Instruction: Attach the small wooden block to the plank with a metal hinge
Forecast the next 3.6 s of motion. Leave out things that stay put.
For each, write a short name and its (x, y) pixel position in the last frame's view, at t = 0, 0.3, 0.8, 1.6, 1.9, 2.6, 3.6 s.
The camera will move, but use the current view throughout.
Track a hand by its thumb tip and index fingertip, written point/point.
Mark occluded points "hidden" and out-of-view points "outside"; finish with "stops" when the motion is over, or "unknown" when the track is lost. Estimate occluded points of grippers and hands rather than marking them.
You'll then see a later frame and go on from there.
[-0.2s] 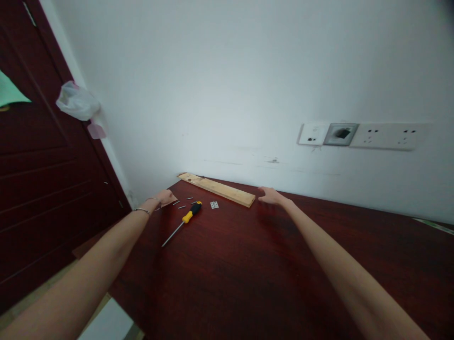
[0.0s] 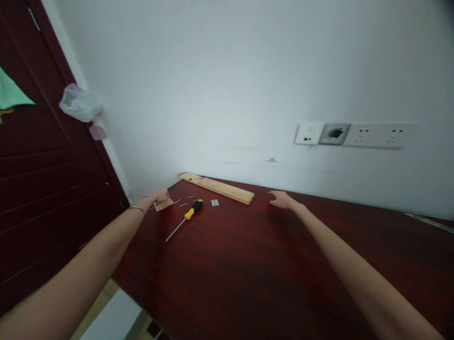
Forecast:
small wooden block: (163, 204) (157, 210) (153, 214) stops
left hand: (174, 197)/(172, 195) (161, 205)/(161, 205) (170, 191)/(168, 189) (229, 202)/(231, 198) (234, 203)/(233, 201) stops
right hand: (271, 202)/(268, 193) (281, 207)/(277, 198) (291, 210)/(286, 203) (332, 233)/(320, 224) (327, 234)/(319, 225) stops

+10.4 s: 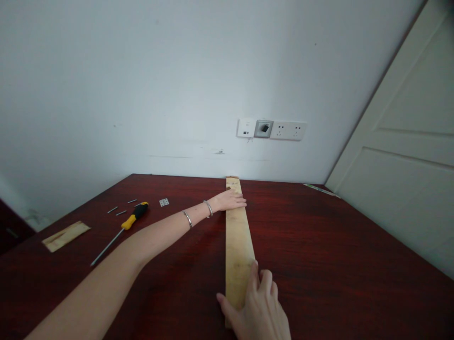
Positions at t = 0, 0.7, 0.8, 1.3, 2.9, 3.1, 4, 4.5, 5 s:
small wooden block: (66, 236) (66, 236) (66, 236) hidden (165, 187) (188, 187) (212, 209) (213, 214) (212, 215)
left hand: (237, 204)/(245, 206) (214, 199)/(225, 185) (209, 203)/(216, 187) (168, 210)/(178, 198) (160, 193)/(169, 184) (181, 194)/(188, 184) (205, 215)/(214, 205) (207, 223)/(214, 208) (208, 225)/(212, 212)
right hand: (230, 289)/(251, 265) (252, 281)/(261, 254) (259, 276)/(263, 250) (229, 236)/(224, 220) (200, 208)/(197, 190) (206, 207)/(207, 184) (217, 220)/(218, 203) (217, 225)/(218, 208) (225, 227)/(227, 205)

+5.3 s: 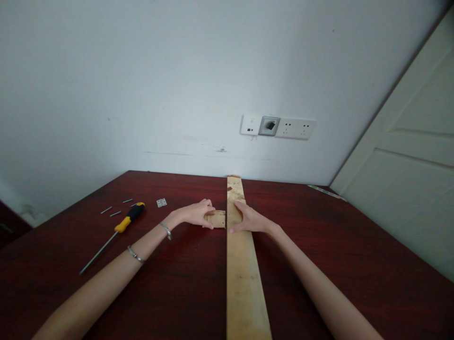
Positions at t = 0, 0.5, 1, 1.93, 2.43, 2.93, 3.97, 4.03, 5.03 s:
small metal hinge: (161, 203) (161, 203) (161, 203) (161, 203) (161, 203) (162, 203) (164, 202) (164, 201) (202, 176)
left hand: (213, 230)/(215, 216) (213, 229)/(216, 214) (212, 228)/(216, 213) (191, 192)/(193, 187) unknown
right hand: (230, 233)/(231, 209) (230, 232)/(230, 207) (230, 232)/(231, 209) (231, 232)/(230, 206) (230, 233)/(232, 204) (230, 232)/(231, 204) (230, 232)/(230, 205) (230, 232)/(230, 206) (228, 213)/(226, 192)

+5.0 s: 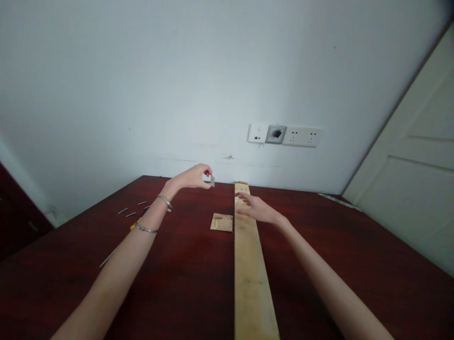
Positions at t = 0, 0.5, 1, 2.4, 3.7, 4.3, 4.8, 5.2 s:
small metal hinge: (211, 180) (235, 193) (240, 202) (243, 192) stops
left hand: (209, 186)/(209, 179) (234, 201)/(235, 193) (240, 207)/(241, 196) (241, 200)/(244, 190) (244, 203)/(245, 190) stops
right hand: (236, 217)/(235, 196) (238, 193)/(236, 185) (238, 197)/(237, 184) (246, 194)/(241, 194) (246, 193)/(243, 192) (243, 195)/(239, 194) (242, 196)/(240, 195) (246, 195)/(241, 195)

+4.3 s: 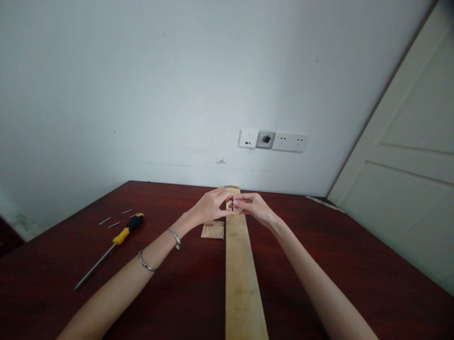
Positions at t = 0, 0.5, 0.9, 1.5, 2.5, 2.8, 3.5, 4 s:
small metal hinge: (233, 204) (232, 204) (234, 203) (237, 199) (232, 200) (227, 195) (230, 200) (231, 198)
left hand: (234, 212)/(234, 202) (233, 212)/(233, 202) (232, 212)/(234, 198) (232, 201)/(230, 194) (232, 200)/(233, 202) stops
right hand: (233, 203)/(229, 202) (232, 204)/(230, 203) (236, 203)/(231, 203) (235, 199)/(237, 201) (231, 199)/(233, 201) (242, 189)/(242, 194) (240, 192)/(240, 189) (232, 199)/(232, 201)

